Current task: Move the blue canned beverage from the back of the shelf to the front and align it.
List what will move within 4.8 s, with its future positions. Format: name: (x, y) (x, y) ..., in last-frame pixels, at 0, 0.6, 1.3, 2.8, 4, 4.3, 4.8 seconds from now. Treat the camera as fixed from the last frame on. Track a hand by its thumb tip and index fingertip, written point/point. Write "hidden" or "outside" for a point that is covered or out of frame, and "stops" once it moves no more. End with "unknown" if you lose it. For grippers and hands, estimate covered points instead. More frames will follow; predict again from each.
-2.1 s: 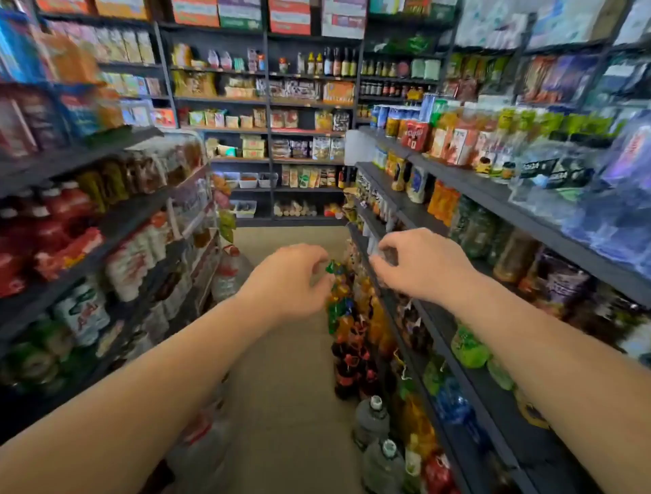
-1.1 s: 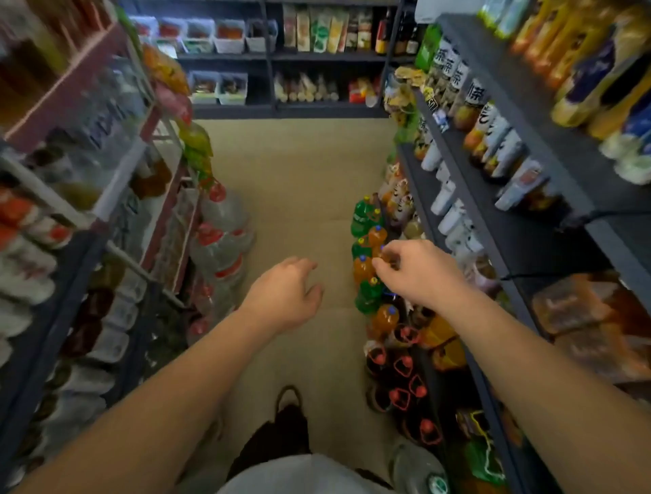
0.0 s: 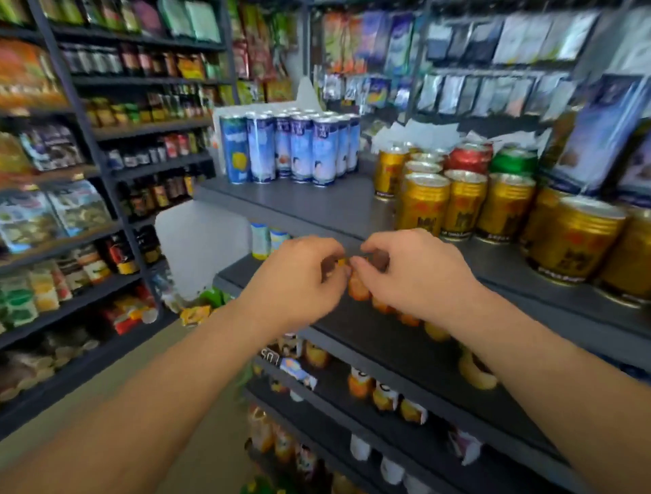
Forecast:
blue almond drink can: hidden (612, 83) (601, 127) (256, 153) (276, 155) (281, 155) (281, 155)
blue almond drink can: hidden outside outside (291, 159) (301, 159) stops
left hand: (345, 270)/(343, 270) (449, 184)/(443, 170) (642, 91)/(639, 51) (276, 135)/(268, 128) (281, 140)/(295, 125) (311, 79)/(316, 76) (553, 95)/(565, 76)
right hand: (352, 259)/(363, 260) (461, 147)/(468, 145) outside (281, 139)/(302, 141) (296, 139)/(297, 123) (315, 107)/(334, 96) (595, 89)/(614, 87)

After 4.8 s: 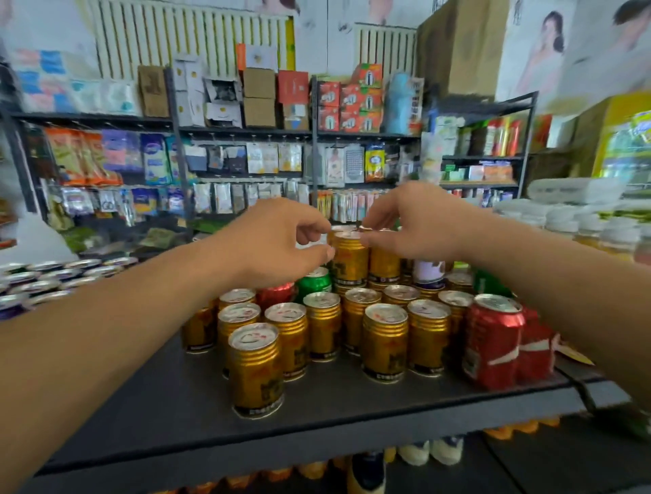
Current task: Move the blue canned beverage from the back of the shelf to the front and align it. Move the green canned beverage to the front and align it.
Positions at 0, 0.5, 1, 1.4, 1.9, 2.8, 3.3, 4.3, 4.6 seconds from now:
blue almond drink can: (429, 268) (429, 268) (435, 252) (412, 232) (162, 259) outside outside outside outside
green Sprite can: (489, 281) (489, 281) (487, 264) (483, 230) (253, 240) (88, 350) (116, 327) (198, 349) (198, 371)
left hand: (336, 246)/(334, 226) (440, 230)/(431, 205) (459, 231)/(441, 216) (434, 199)/(412, 161) (192, 203)/(187, 202) outside outside (197, 369)/(195, 313) (252, 322)/(252, 280)
right hand: (358, 236)/(365, 230) (437, 225)/(433, 209) (477, 238)/(477, 224) (470, 217)/(475, 191) (215, 222)/(234, 176) outside/(33, 286) (35, 331)/(68, 259) (268, 305)/(269, 297) (294, 344)/(268, 299)

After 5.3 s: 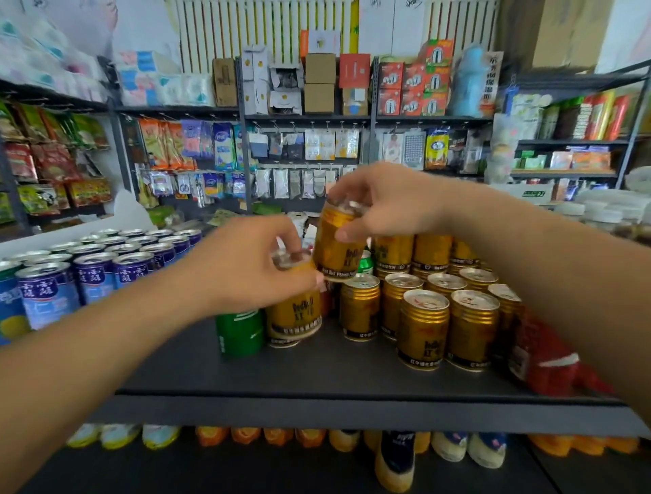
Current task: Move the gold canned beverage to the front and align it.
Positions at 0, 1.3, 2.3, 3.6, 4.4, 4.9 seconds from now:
gold Red Bull can: (295, 295) (409, 256) stops
gold Red Bull can: (340, 240) (445, 257) (449, 258) stops
gold Red Bull can: (360, 307) (360, 307) (362, 308) (516, 226) (458, 255) (455, 257)
left hand: (325, 277)/(303, 255) (440, 244)/(419, 223) (381, 300)/(363, 285) (550, 205)/(532, 199) (473, 238)/(465, 235) (465, 235)/(464, 235)
right hand: (337, 234)/(328, 195) (439, 248)/(438, 225) (443, 247)/(439, 224) (519, 231)/(506, 186) (470, 256)/(489, 224) (475, 257)/(485, 223)

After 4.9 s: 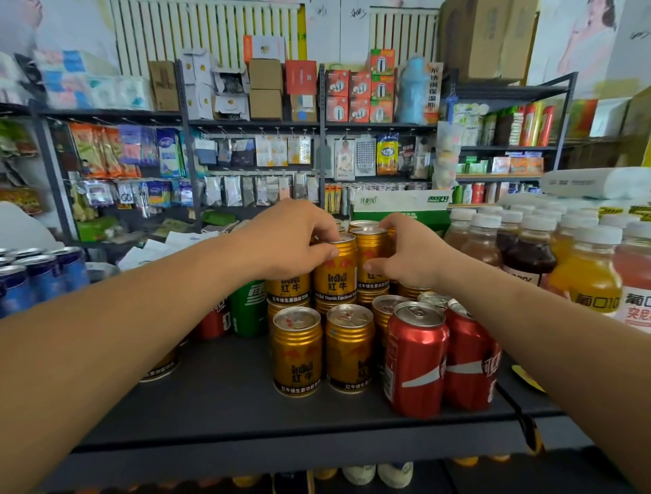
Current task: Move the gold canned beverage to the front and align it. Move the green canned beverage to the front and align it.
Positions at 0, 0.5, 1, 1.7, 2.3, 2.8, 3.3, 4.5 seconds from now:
green Sprite can: (26, 376) (26, 376) (26, 376) (26, 376) outside outside (72, 309) (217, 320)
left hand: (339, 246)/(342, 246) (338, 249)/(340, 244) (340, 251)/(340, 246) (185, 237)/(196, 224) (95, 293)/(101, 300) (63, 326)/(89, 285) (164, 247)/(156, 250) (221, 305)/(240, 285)
right hand: (363, 267)/(378, 230) (363, 267)/(376, 236) (370, 245)/(380, 214) (219, 220)/(228, 213) (148, 286)/(158, 271) (124, 297)/(129, 274) (108, 291)/(152, 239) (227, 273)/(222, 272)

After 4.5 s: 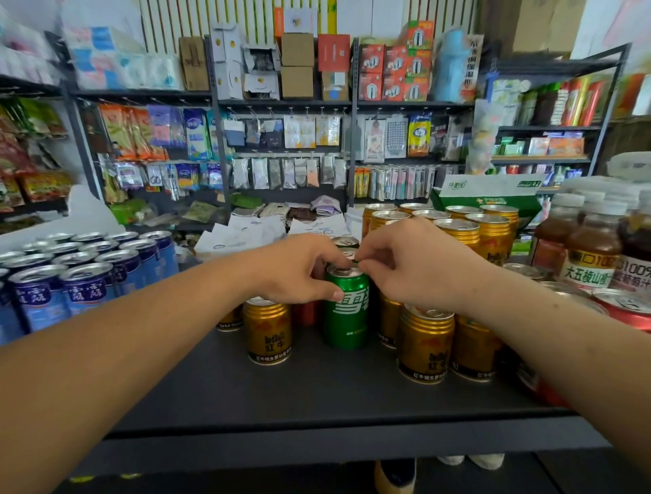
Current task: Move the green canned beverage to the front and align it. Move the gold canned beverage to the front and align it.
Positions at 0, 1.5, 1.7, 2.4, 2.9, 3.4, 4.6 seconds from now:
gold Red Bull can: (267, 329) (296, 256) (366, 235) (587, 210) (524, 241) (533, 246) (535, 249)
gold Red Bull can: hidden (234, 224) (302, 212) (557, 212) (517, 256) (531, 259) (529, 263)
left hand: (345, 292)/(357, 272) (267, 200)/(259, 188) (331, 180)/(325, 172) (611, 195)/(590, 160) (551, 247)/(539, 211) (566, 250)/(556, 231) (568, 261)/(550, 237)
right hand: (362, 261)/(350, 259) (260, 244)/(288, 223) (339, 214)/(364, 202) (586, 192)/(593, 169) (521, 227)/(535, 206) (529, 234)/(540, 221) (533, 226)/(541, 219)

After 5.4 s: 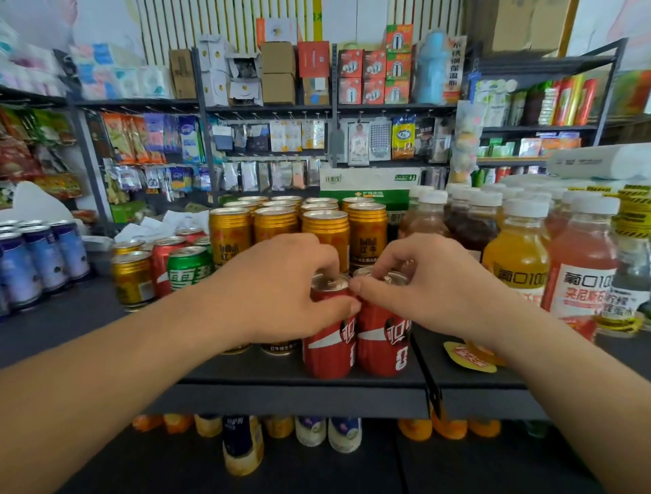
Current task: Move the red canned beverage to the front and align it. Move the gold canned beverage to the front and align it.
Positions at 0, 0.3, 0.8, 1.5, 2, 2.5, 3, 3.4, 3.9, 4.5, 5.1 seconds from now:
red Coca-Cola can: (330, 328) (328, 328) (186, 273) (121, 296) (144, 286) (137, 280) (137, 280) (137, 280) (137, 280) (137, 280) hidden
red Coca-Cola can: (384, 324) (384, 324) (247, 265) (139, 306) (150, 306) stops
gold Red Bull can: (134, 280) (134, 280) (134, 280) (134, 280) (134, 280) (129, 280) (56, 217) (96, 212) (115, 206) (202, 159) (282, 210)
gold Red Bull can: (127, 249) (127, 249) (127, 249) (127, 249) (127, 249) (127, 249) (127, 249) (127, 249) (123, 264) (119, 170) (221, 249)
left hand: (364, 304)/(339, 285) (366, 318)/(337, 286) (199, 235)/(175, 224) (112, 283)/(134, 257) (129, 275)/(154, 250) (123, 280)/(127, 265) (47, 204)/(51, 194) (69, 179)/(88, 181) (132, 261)/(127, 244) (126, 133)/(122, 146) (252, 223)/(210, 211)
right hand: (352, 278)/(376, 280) (357, 312)/(372, 280) (200, 239)/(228, 209) (86, 293)/(119, 265) (105, 300)/(131, 256) (53, 259)/(97, 238) (30, 226)/(66, 188) (58, 216)/(90, 173) (76, 204)/(108, 174) (168, 161)/(196, 121) (254, 213)/(278, 172)

